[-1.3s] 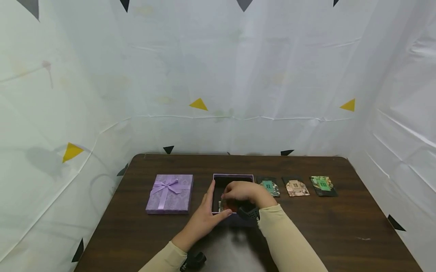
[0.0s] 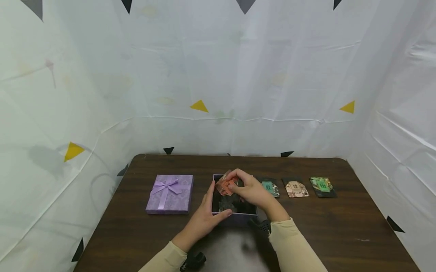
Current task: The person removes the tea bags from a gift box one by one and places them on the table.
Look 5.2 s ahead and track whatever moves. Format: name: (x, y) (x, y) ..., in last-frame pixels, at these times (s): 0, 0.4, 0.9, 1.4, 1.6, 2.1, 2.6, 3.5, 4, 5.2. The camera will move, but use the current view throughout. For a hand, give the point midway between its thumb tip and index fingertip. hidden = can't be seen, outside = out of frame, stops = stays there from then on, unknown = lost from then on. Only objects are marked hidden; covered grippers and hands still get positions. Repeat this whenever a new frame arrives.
orange-red tea bag packet: (228, 188) (245, 185) (270, 196) (278, 214) (276, 215) stops
right hand: (228, 181) (248, 176) (274, 186) (280, 203) (276, 205) (271, 207) (273, 206) (267, 190) (235, 183) (224, 200)

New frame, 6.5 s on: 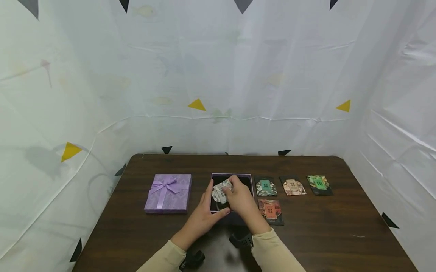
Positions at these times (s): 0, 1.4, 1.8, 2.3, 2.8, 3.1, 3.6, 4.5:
white patterned tea bag packet: (222, 193) (270, 198) (298, 203) (301, 213) stops
right hand: (226, 184) (275, 190) (301, 196) (303, 205) (302, 206) (301, 206) (306, 204) (260, 198)

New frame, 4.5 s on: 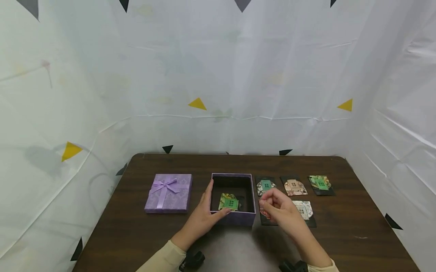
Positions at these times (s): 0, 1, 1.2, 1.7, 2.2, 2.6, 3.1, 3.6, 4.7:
green floral tea bag packet: (230, 202) (229, 203) (229, 202) (226, 205) (225, 205) (225, 205) (223, 201) (224, 196) (306, 197)
right hand: (260, 198) (228, 192) (227, 193) (229, 199) (228, 199) (230, 202) (228, 196) (226, 184) (308, 191)

